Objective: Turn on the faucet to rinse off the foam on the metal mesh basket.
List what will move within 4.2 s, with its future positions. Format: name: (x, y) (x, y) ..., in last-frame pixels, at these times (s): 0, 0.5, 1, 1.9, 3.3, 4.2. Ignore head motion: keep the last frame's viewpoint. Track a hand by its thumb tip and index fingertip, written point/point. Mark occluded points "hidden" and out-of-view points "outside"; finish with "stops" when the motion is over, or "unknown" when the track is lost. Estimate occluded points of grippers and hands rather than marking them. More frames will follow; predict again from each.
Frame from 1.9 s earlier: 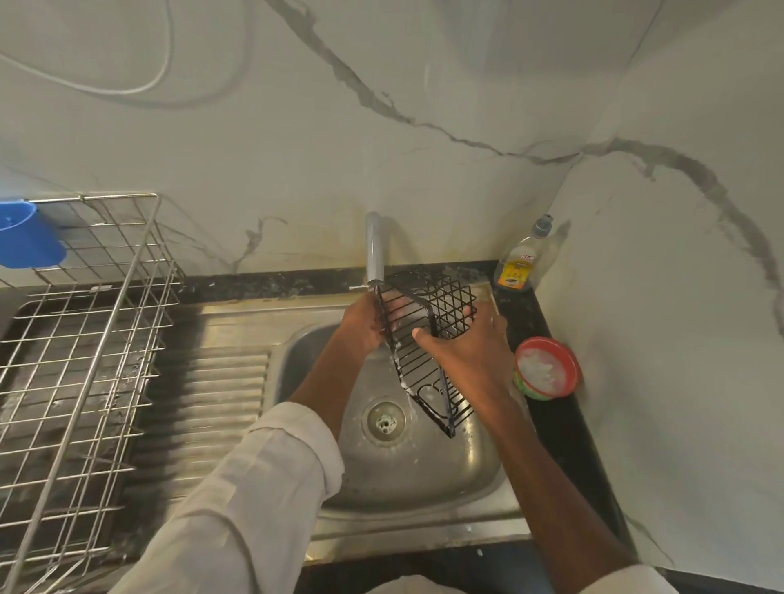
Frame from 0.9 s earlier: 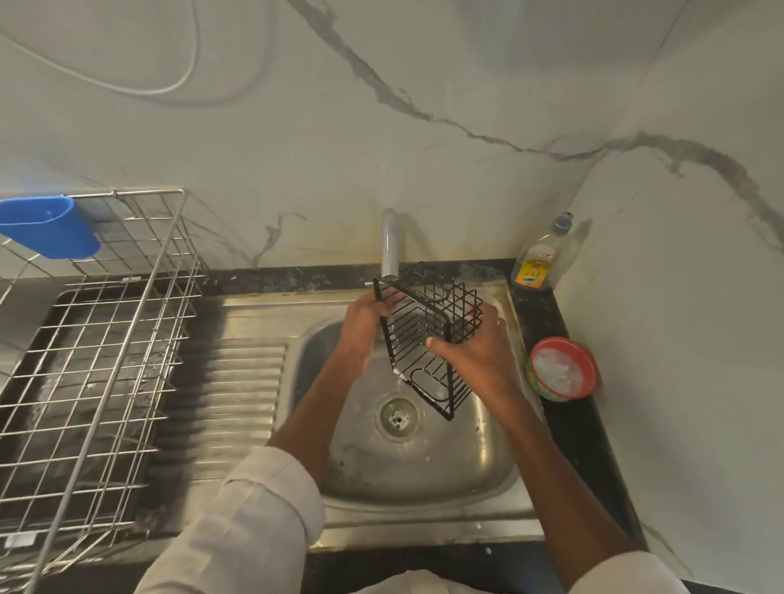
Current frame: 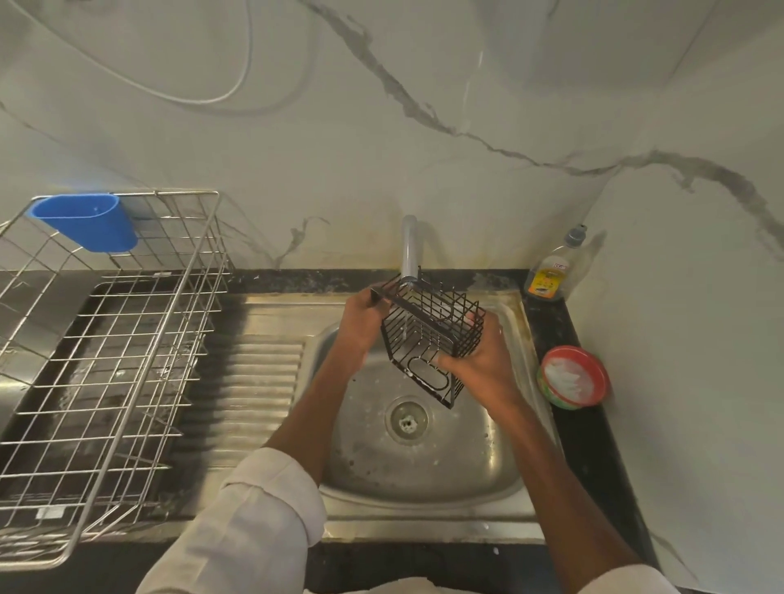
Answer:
black wire mesh basket: (430, 337) (425, 346) (442, 351) (396, 334) (439, 347) (435, 356)
left hand: (393, 299)/(401, 291) (383, 312)/(389, 301) (398, 313)/(409, 300) (361, 329)/(359, 292) (399, 310)/(402, 309) (379, 332)/(390, 316)
right hand: (430, 361)/(463, 314) (448, 365)/(458, 311) (465, 360)/(480, 306) (435, 342)/(425, 290) (454, 355)/(479, 305) (441, 368)/(470, 311)

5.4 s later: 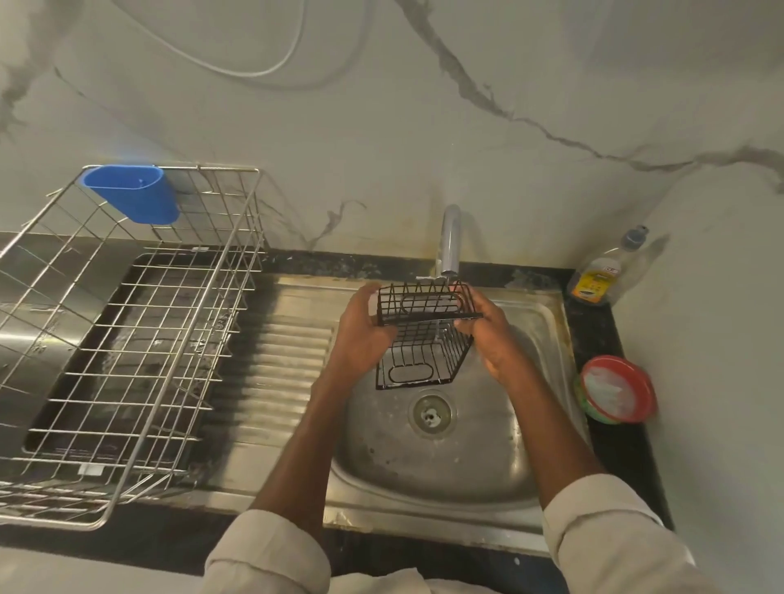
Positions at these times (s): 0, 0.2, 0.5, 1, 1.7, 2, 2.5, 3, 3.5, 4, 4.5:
black wire mesh basket: (423, 333) (416, 335) (407, 333) (417, 331) (443, 350) (464, 348) (479, 350) (488, 341) (492, 347) (492, 346) (499, 366)
left hand: (392, 337)/(384, 291) (397, 339)/(378, 294) (396, 338)/(367, 295) (406, 345)/(377, 304) (402, 347)/(404, 298) (421, 321)/(436, 289) (445, 309)/(458, 303) (436, 321)/(451, 305) (435, 327)/(455, 319) (433, 315)/(433, 310) (449, 324)/(450, 319)
right hand: (456, 333)/(451, 290) (451, 332)/(439, 286) (445, 326)/(431, 281) (457, 321)/(427, 284) (479, 360)/(476, 305) (488, 365)/(511, 310) (478, 357)/(516, 323) (484, 353)/(531, 328) (491, 379)/(541, 352) (485, 393)/(535, 361) (482, 424)/(539, 379)

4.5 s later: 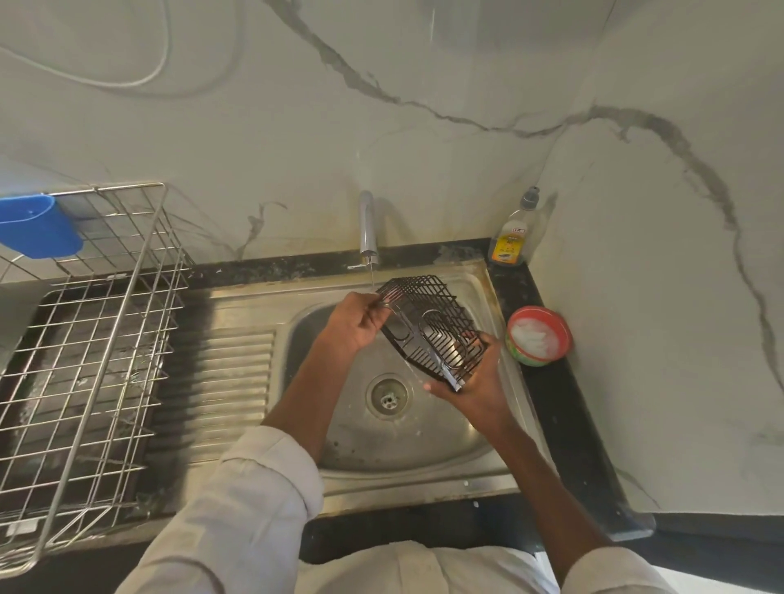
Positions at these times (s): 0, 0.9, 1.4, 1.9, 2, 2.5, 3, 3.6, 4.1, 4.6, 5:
black wire mesh basket: (431, 332) (386, 358) (393, 360) (385, 359) (380, 366) (387, 347) (413, 331) (380, 327) (381, 333) (354, 323) (379, 317)
left hand: (381, 304)/(381, 298) (357, 325)/(358, 322) (369, 328)/(369, 325) (351, 310)/(361, 315) (341, 299)/(358, 306) (346, 283)/(355, 295) (382, 266)/(396, 283) (349, 279)/(372, 288) (387, 317)/(361, 297) (341, 328)/(326, 292) (346, 305)/(348, 262)
right hand: (423, 387)/(468, 337) (397, 323)/(382, 336) (394, 333)/(386, 338) (385, 343)/(391, 327) (379, 356)/(399, 325) (418, 315)/(430, 300) (418, 279)/(455, 277) (388, 326)/(385, 309) (374, 355)/(362, 342) (379, 306)/(378, 264) (417, 305)/(405, 256)

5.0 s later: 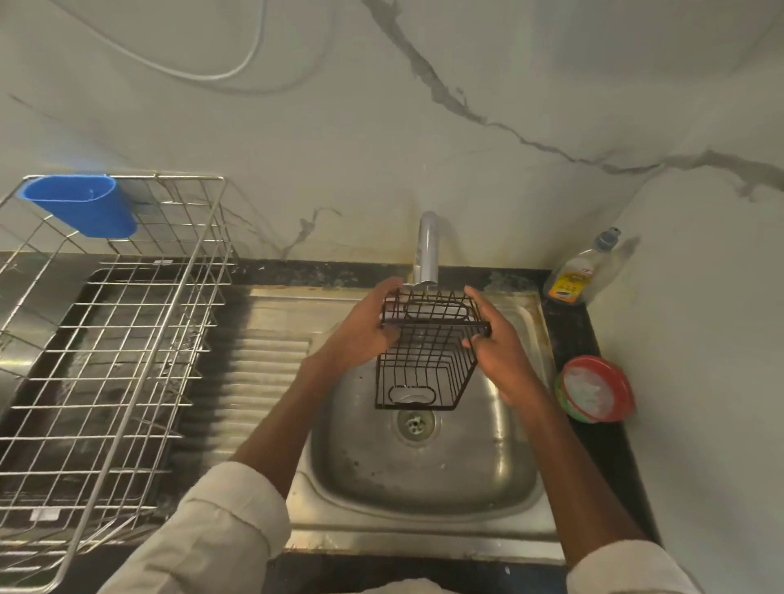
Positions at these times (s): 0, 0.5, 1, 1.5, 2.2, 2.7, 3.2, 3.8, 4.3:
black wire mesh basket: (428, 348) (465, 351) (401, 343) (421, 347) (473, 337) (463, 370) (440, 383) (423, 386) (385, 356)
left hand: (395, 331)/(402, 285) (416, 328)/(431, 293) (356, 341)/(369, 305) (381, 320)/(403, 293) (425, 313)/(438, 294) (417, 343)/(424, 336) (399, 352)/(403, 366) (388, 326)/(385, 323) (372, 326)/(353, 304)
right hand: (470, 341)/(465, 288) (506, 358)/(516, 298) (446, 343)/(440, 282) (444, 368)/(457, 310) (470, 368)/(517, 321) (486, 339)/(519, 327) (481, 332)/(493, 320) (452, 341)/(438, 355) (420, 290)/(396, 299)

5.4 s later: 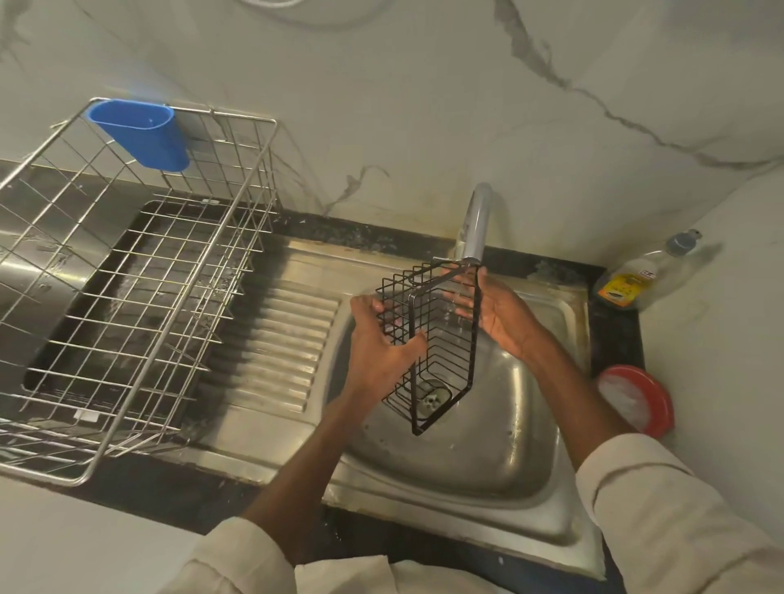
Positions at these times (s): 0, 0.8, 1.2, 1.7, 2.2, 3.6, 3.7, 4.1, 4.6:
black wire mesh basket: (428, 340) (414, 304) (406, 292) (432, 305) (480, 331) (452, 383) (448, 385) (441, 370) (478, 369)
left hand: (422, 338)/(387, 309) (404, 318)/(370, 291) (383, 317)/(362, 275) (390, 305)/(394, 269) (474, 281)/(480, 276) (405, 348)/(408, 361) (403, 347)/(405, 360) (398, 324)/(404, 343) (435, 309)/(438, 331)
right hand: (475, 273)/(455, 275) (483, 232)/(450, 240) (460, 254)/(439, 250) (489, 295)/(483, 264) (493, 340)/(528, 295) (520, 335)/(508, 355) (493, 335)/(485, 359) (472, 322)/(459, 345) (519, 330)/(498, 348)

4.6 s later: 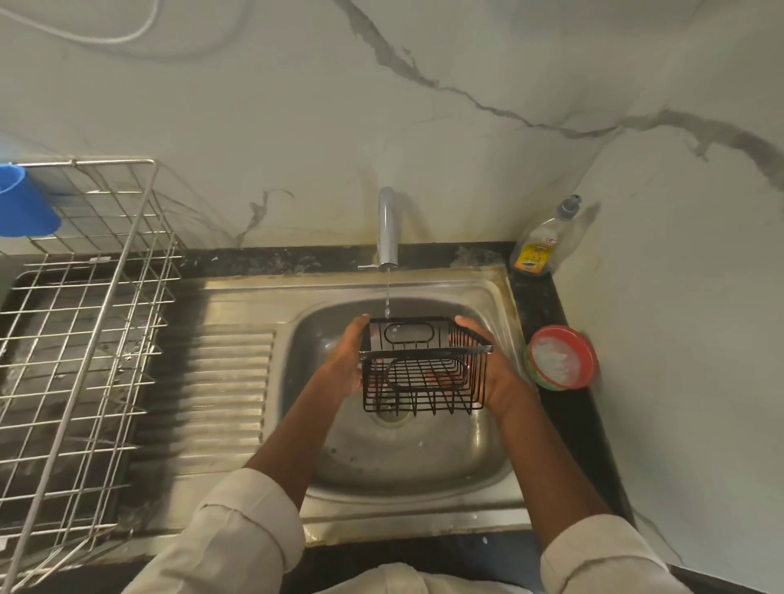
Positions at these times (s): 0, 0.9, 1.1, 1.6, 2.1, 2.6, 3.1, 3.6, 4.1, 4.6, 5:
black wire mesh basket: (424, 365) (423, 365) (432, 356) (422, 340) (366, 340) (357, 343) (392, 336) (437, 349) (422, 342) (397, 338) (368, 343)
left hand: (371, 317)/(379, 337) (388, 321)/(403, 298) (398, 322)/(404, 302) (380, 307)/(391, 294) (332, 359)/(299, 317) (323, 353)/(311, 314) (349, 310)/(352, 281) (380, 308)/(391, 299) (361, 297)/(375, 296) (346, 303)/(353, 285) (337, 351)/(310, 293)
right hand: (452, 319)/(437, 340) (438, 375)/(471, 301) (445, 378)/(476, 300) (441, 370)/(458, 309) (396, 328)/(382, 279) (393, 323)/(357, 262) (418, 340)/(424, 288) (440, 336)/(481, 308) (415, 343)/(458, 317) (425, 345)/(439, 304) (414, 321)/(399, 282)

